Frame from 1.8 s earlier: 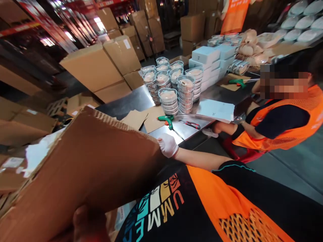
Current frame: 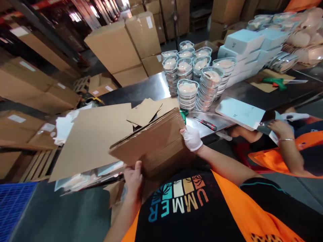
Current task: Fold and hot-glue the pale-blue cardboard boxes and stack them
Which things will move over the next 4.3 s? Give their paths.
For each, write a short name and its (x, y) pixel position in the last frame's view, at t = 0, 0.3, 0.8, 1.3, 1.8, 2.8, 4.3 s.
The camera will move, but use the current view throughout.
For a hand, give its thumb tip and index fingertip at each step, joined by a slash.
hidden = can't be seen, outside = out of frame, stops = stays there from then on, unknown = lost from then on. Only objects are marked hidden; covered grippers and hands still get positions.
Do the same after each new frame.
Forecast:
folded brown cardboard piece: (154, 147) (164, 145) (158, 144) (157, 143) (157, 141) (158, 138) (160, 138)
red and black utility knife: (206, 124) (206, 124) (202, 122) (196, 142) (193, 148) (189, 148) (165, 159)
left hand: (141, 159)/(137, 159) (151, 153)/(149, 153) (154, 133)/(151, 129) (171, 151)/(165, 141) (170, 150)/(167, 140) (167, 148)/(166, 139) (169, 147)/(169, 137)
right hand: (180, 128)/(179, 132) (189, 127)/(189, 131) (204, 126)/(207, 125) (198, 146)/(198, 146) (195, 151)/(198, 153) (191, 151)/(195, 151) (165, 163)/(168, 166)

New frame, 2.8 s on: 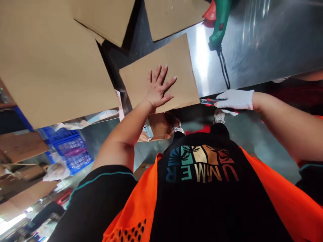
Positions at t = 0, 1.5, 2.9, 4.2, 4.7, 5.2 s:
folded brown cardboard piece: (160, 75) (163, 75) (162, 71) (114, 142) (82, 130) (91, 122)
red and black utility knife: (213, 102) (170, 114) (154, 128) (294, 36) hidden hidden
stack of small cardboard sheets: (105, 17) (105, 17) (105, 17) outside outside hidden
left hand: (175, 97)/(175, 78) (178, 95)/(180, 74) (174, 93)/(176, 75) (100, 151)/(102, 148) (62, 151)/(78, 142) (57, 155)/(67, 140)
right hand: (215, 107)/(223, 109) (170, 118)/(175, 121) (157, 133)/(164, 135) outside/(127, 7) (98, 9)/outside (88, 95)/(86, 74)

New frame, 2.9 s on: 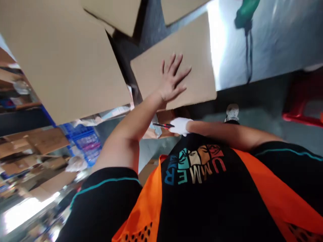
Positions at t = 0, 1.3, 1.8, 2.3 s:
folded brown cardboard piece: (174, 66) (126, 140) (96, 127) (106, 119)
red and black utility knife: (166, 126) outside hidden hidden
stack of small cardboard sheets: (114, 13) outside outside hidden
left hand: (188, 89)/(188, 70) (113, 148)/(114, 146) (79, 147)/(93, 139) (75, 151)/(83, 137)
right hand: (168, 132)/(176, 133) outside outside (103, 90)/(101, 69)

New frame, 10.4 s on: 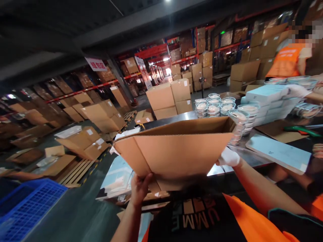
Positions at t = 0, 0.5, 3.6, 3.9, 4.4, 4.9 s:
red and black utility knife: hidden hidden (232, 156) (231, 157) (231, 187) (233, 190)
large brown cardboard sheet: (174, 156) (166, 158) hidden (178, 172) (177, 170) (182, 168)
left hand: (152, 172)/(149, 173) (147, 177)/(144, 176) unknown
right hand: (207, 161)/(206, 152) (202, 146)/(203, 138) (234, 162)/(239, 164) (232, 164)/(237, 164) (235, 196)/(234, 192) (238, 199)/(238, 197)

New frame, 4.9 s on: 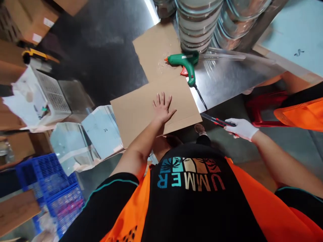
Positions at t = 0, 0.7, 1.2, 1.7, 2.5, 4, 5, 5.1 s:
red and black utility knife: (218, 122) (218, 122) (215, 121) (220, 124) (211, 131) (188, 136) (172, 142) (169, 143)
large brown cardboard sheet: (155, 111) (156, 108) (155, 106) (163, 107) (162, 106) (167, 106) (166, 109) (165, 109)
left hand: (175, 110)/(170, 96) (174, 110)/(167, 96) (176, 110)/(167, 95) (182, 111)/(173, 97) (183, 111)/(175, 97) (162, 122)/(158, 107) stops
right hand: (221, 129)/(221, 125) (221, 125)/(218, 124) (212, 124)/(212, 122) (220, 127)/(215, 125) (210, 135)/(208, 132) (189, 141)/(187, 137) (174, 146)/(173, 145) (172, 147)/(172, 147)

